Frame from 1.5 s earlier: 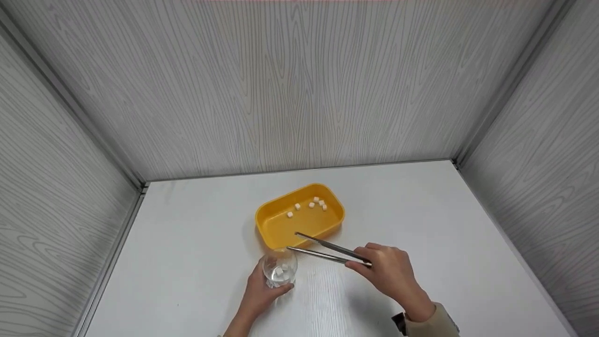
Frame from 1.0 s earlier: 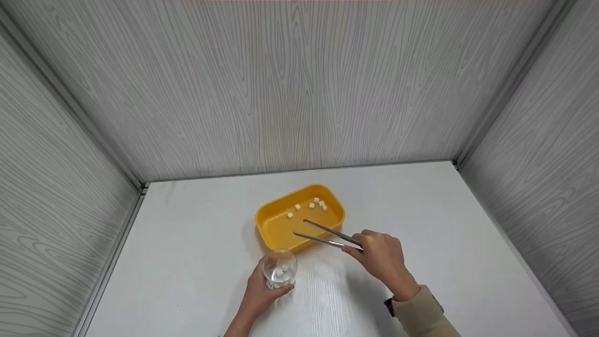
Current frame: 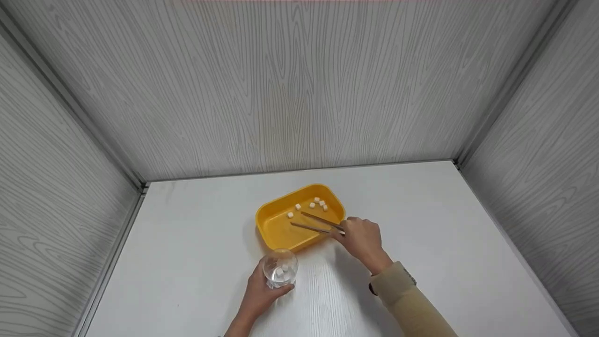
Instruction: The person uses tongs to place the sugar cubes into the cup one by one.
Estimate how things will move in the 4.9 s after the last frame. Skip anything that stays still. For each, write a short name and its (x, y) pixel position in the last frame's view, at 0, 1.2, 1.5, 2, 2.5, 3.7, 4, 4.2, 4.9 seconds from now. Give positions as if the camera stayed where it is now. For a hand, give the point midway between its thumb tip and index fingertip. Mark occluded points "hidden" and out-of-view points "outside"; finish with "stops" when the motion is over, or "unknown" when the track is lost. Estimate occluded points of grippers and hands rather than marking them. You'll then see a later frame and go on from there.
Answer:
metal tongs: (325, 226) (315, 221) (315, 221) (315, 220) (317, 221) (318, 225) (323, 237) (324, 245) (326, 262)
white sugar cube: (290, 214) (290, 214) (290, 214) (291, 215) (290, 215) (283, 216) (285, 226) (284, 236) hidden
right hand: (333, 229) (323, 222) (322, 221) (322, 222) (323, 221) (332, 232) (339, 245) (342, 253) (342, 269)

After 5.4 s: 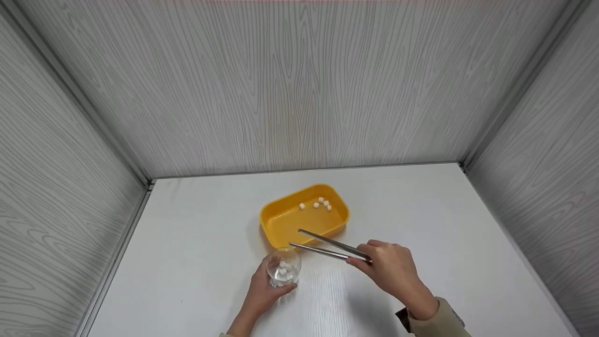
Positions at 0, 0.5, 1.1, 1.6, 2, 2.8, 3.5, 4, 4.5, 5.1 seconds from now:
metal tongs: (335, 248) (336, 226) (333, 218) (330, 216) (329, 214) (326, 214) (325, 213) (326, 215) (328, 217) (330, 221)
right hand: (351, 258) (350, 237) (342, 223) (338, 218) (337, 217) (333, 215) (331, 215) (332, 215) (336, 219) (342, 227)

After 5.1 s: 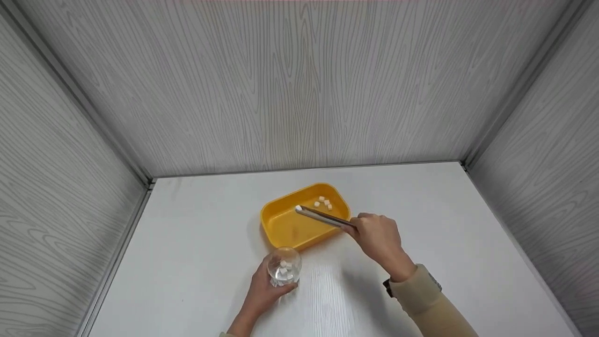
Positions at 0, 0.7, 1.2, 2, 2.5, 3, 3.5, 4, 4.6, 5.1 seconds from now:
metal tongs: (331, 220) (326, 245) (323, 265) (330, 254) (341, 240) (347, 222) (346, 215) (345, 213) stops
white sugar cube: (299, 209) (286, 238) (283, 261) hidden hidden hidden hidden hidden hidden hidden
right hand: (343, 226) (344, 251) (341, 268) (345, 259) (355, 248) (358, 231) (355, 221) (352, 218) (350, 216) (348, 215)

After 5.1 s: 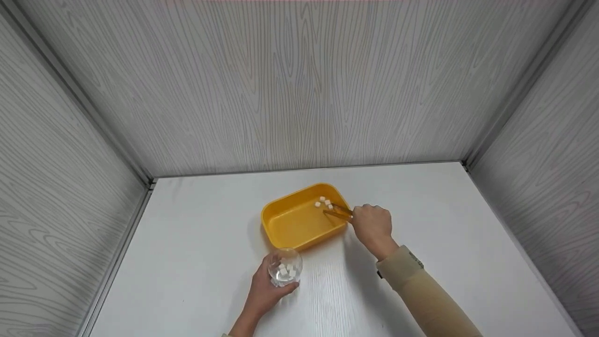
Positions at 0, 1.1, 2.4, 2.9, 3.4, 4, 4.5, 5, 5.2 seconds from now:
metal tongs: (343, 213) (345, 214) (333, 237) (330, 256) (332, 251) (345, 234) (348, 221) (346, 215) (345, 214)
white sugar cube: (330, 207) (328, 208) (297, 229) (290, 251) hidden hidden hidden hidden hidden
right hand: (349, 215) (351, 215) (348, 245) (345, 261) (346, 256) (358, 244) (359, 228) (354, 221) (353, 219)

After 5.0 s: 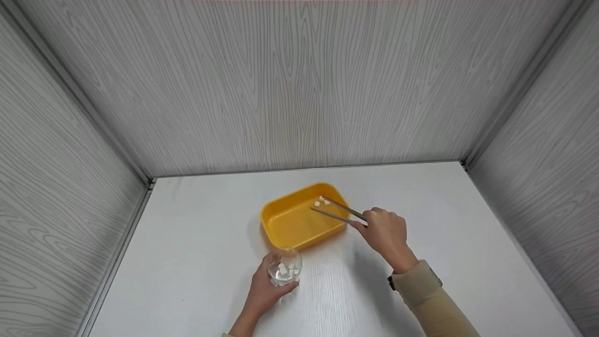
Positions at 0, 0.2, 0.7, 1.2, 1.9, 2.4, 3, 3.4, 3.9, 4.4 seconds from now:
metal tongs: (345, 214) (344, 213) (343, 212) (340, 212) (338, 211) (338, 211) (340, 213) (341, 214) (342, 217) (335, 225)
white sugar cube: (317, 203) (317, 203) (317, 203) (317, 203) (316, 203) (317, 203) (316, 204) (316, 204) (313, 205) (302, 214)
right hand: (354, 220) (352, 218) (350, 217) (348, 216) (346, 214) (346, 214) (348, 217) (348, 217) (351, 222) (350, 234)

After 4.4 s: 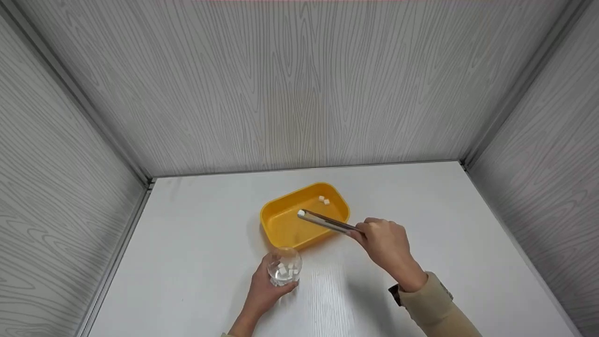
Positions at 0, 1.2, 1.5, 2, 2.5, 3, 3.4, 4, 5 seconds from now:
metal tongs: (335, 225) (324, 257) (325, 255) (337, 237) (348, 222) (350, 213) (348, 212) (345, 209) (342, 208)
right hand: (350, 234) (339, 259) (340, 256) (350, 242) (359, 229) (360, 220) (357, 220) (354, 216) (353, 213)

